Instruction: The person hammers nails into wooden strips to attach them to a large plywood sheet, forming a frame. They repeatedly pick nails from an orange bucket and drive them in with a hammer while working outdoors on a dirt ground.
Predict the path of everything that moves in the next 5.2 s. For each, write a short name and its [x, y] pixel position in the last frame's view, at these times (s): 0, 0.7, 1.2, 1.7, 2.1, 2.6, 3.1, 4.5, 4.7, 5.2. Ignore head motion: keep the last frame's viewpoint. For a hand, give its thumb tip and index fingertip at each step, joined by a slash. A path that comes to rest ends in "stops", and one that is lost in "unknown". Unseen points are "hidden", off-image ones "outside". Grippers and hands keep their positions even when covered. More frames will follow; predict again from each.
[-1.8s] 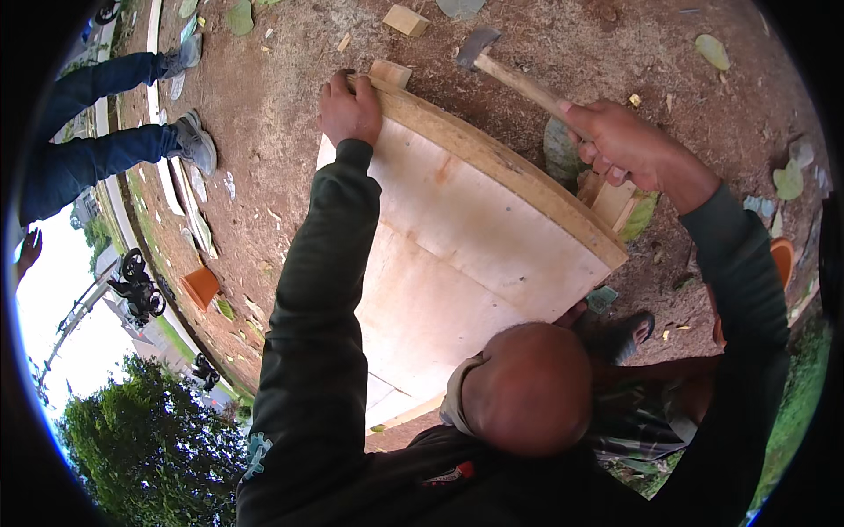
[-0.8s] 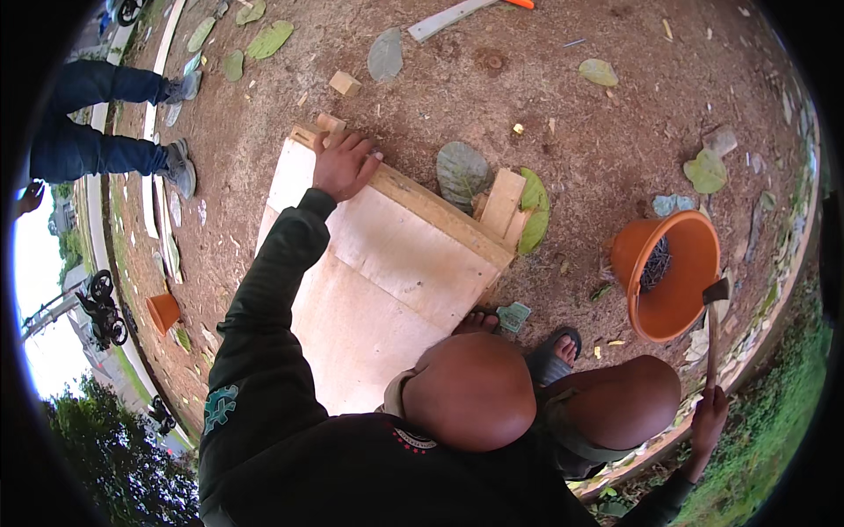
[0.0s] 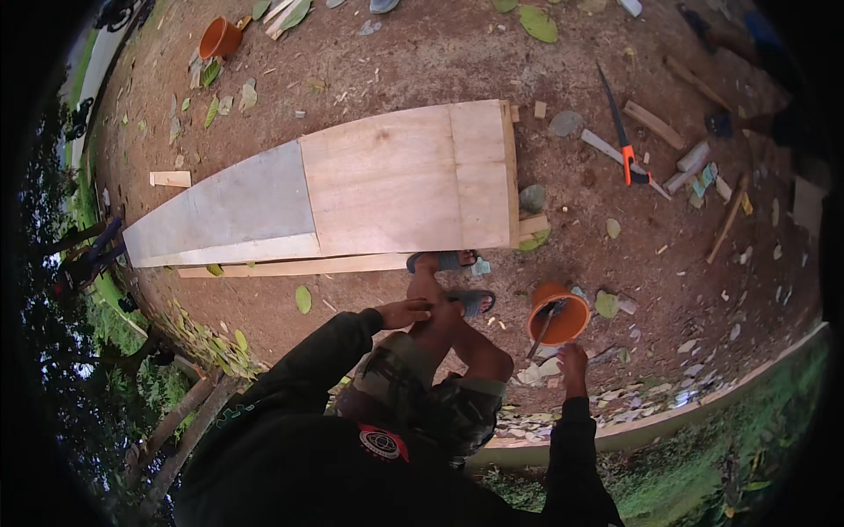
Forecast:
long framed plywood panel: [363, 188] [363, 188] [363, 188] [363, 188] [352, 184] [342, 193] [298, 225] [365, 268] [373, 274] [376, 272]
left hand: [428, 313]/[432, 307] [429, 384]/[428, 388] [454, 394]/[456, 399] [477, 278]/[483, 279] [482, 250]/[481, 260] [484, 247]/[479, 257] [460, 179]/[422, 225] [465, 226]/[454, 234] [460, 239]/[450, 240] [461, 256]/[451, 257]
right hand: [568, 343]/[565, 344] [552, 220]/[552, 228] [540, 158]/[538, 170] [526, 115]/[513, 126] [526, 117]/[513, 128] [533, 118]/[515, 129] [530, 159]/[512, 174] [634, 252]/[637, 251] [706, 339]/[706, 344] [713, 418]/[707, 415]

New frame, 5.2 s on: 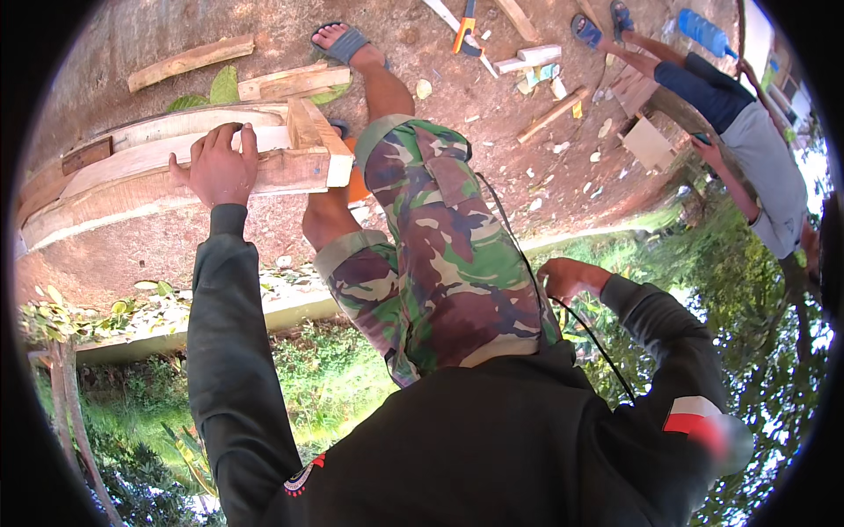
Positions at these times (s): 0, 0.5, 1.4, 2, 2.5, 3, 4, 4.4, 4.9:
wooden-handled hammer: [329, 191] [329, 191] [329, 191] [329, 191] [329, 191] [329, 191] [328, 271] [305, 332] [279, 346]
long framed plywood panel: [152, 171] [106, 198] hidden [47, 331] [128, 229] [165, 162] [46, 322] hidden hidden
orange bucket of nails: [353, 178] [353, 178] [353, 178] [353, 178] [353, 178] [352, 166] [348, 248] [325, 299] [296, 313]
left hand: [246, 127]/[235, 130] [263, 193]/[256, 192] [279, 170]/[271, 172] [268, 173]/[253, 168] [222, 205]/[222, 195] [339, 189]/[327, 196] [362, 257]/[363, 250] [332, 312]/[339, 313] [293, 328]/[295, 317]
right hand: [542, 300]/[534, 295] [461, 190]/[458, 188] [317, 42]/[317, 36] [383, 99]/[384, 93] [334, 148]/[294, 118] [304, 179]/[299, 132] [225, 169]/[242, 150] [211, 93]/[243, 87] [251, 82]/[274, 83]

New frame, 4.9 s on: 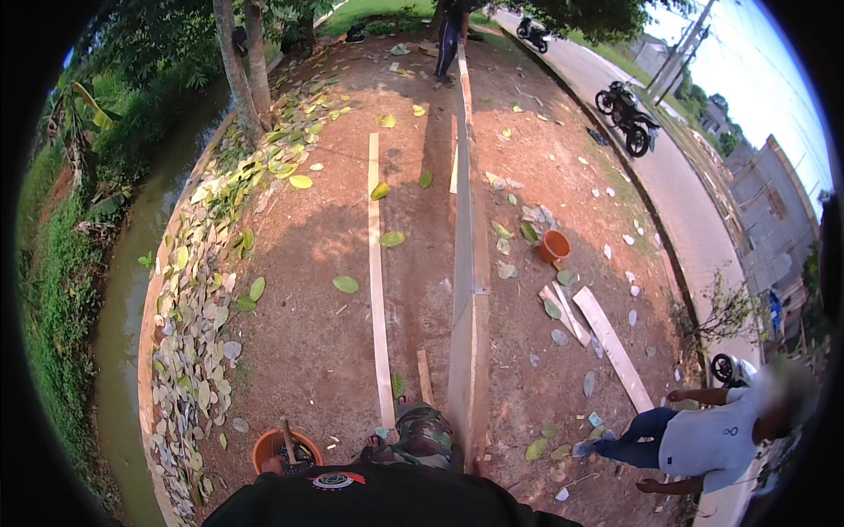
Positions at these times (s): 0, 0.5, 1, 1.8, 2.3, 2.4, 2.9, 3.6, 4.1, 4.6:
wooden-handled hammer: [289, 444] [313, 391] [292, 369] [293, 399] [284, 380] [285, 374] [288, 364] [336, 271] [324, 259] [374, 232]
long framed plywood panel: [470, 296] [459, 287] [455, 278] [474, 293] [478, 289] [491, 288] [506, 288] [517, 285] [513, 282] [525, 278]
orange bucket of nails: [287, 456] [306, 408] [283, 383] [290, 413] [279, 396] [279, 391] [282, 372] [325, 282] [312, 266] [365, 239]
left hand: [280, 453]/[285, 455] [298, 412]/[296, 412] [288, 389]/[291, 388] [286, 418]/[288, 414] [277, 395]/[277, 404] [279, 390]/[278, 399] [277, 364]/[277, 372] [318, 283]/[310, 289] [314, 258]/[310, 266] [356, 214]/[349, 217]
right hand: [473, 440]/[460, 444] [468, 427]/[456, 433] [453, 427]/[441, 432] [443, 439]/[436, 455] [445, 428]/[432, 435] [449, 429]/[434, 435] [440, 429]/[424, 441] [433, 398]/[417, 410] [415, 384]/[400, 396] [430, 349]/[408, 364]

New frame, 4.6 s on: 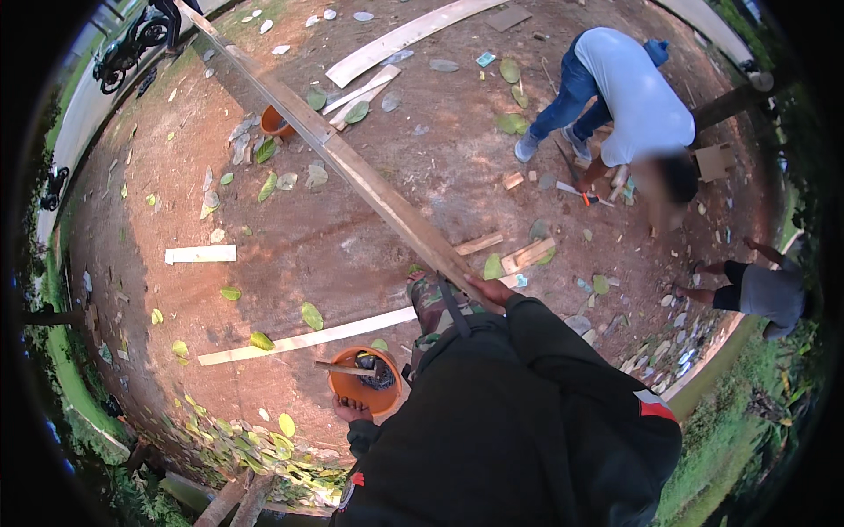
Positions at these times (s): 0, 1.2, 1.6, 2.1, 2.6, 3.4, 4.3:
wooden-handled hammer: [348, 370] [207, 199] [190, 108] [226, 30] [274, 4] [342, 33] outside
long framed plywood panel: [350, 165] [298, 109] [287, 92] [283, 53] [278, 52] [295, 52] [305, 36]
orange bucket of nails: [364, 381] [211, 221] [193, 130] [225, 61] [271, 36] [333, 59] [286, 15]
orange-handled hand saw: [580, 188] [580, 188] hidden hidden hidden [369, 28] outside
left hand: [332, 394]/[341, 401] [181, 228]/[192, 229] [147, 136]/[166, 131] [200, 49]/[214, 42] [291, 0]/outside [359, 41]/[360, 45] [299, 1]/[291, 9]
right hand: [465, 276]/[475, 289] [379, 229]/[395, 247] [357, 211]/[377, 233] [339, 170]/[359, 192] [325, 178]/[342, 187] [329, 172]/[351, 191] [342, 157]/[362, 172]

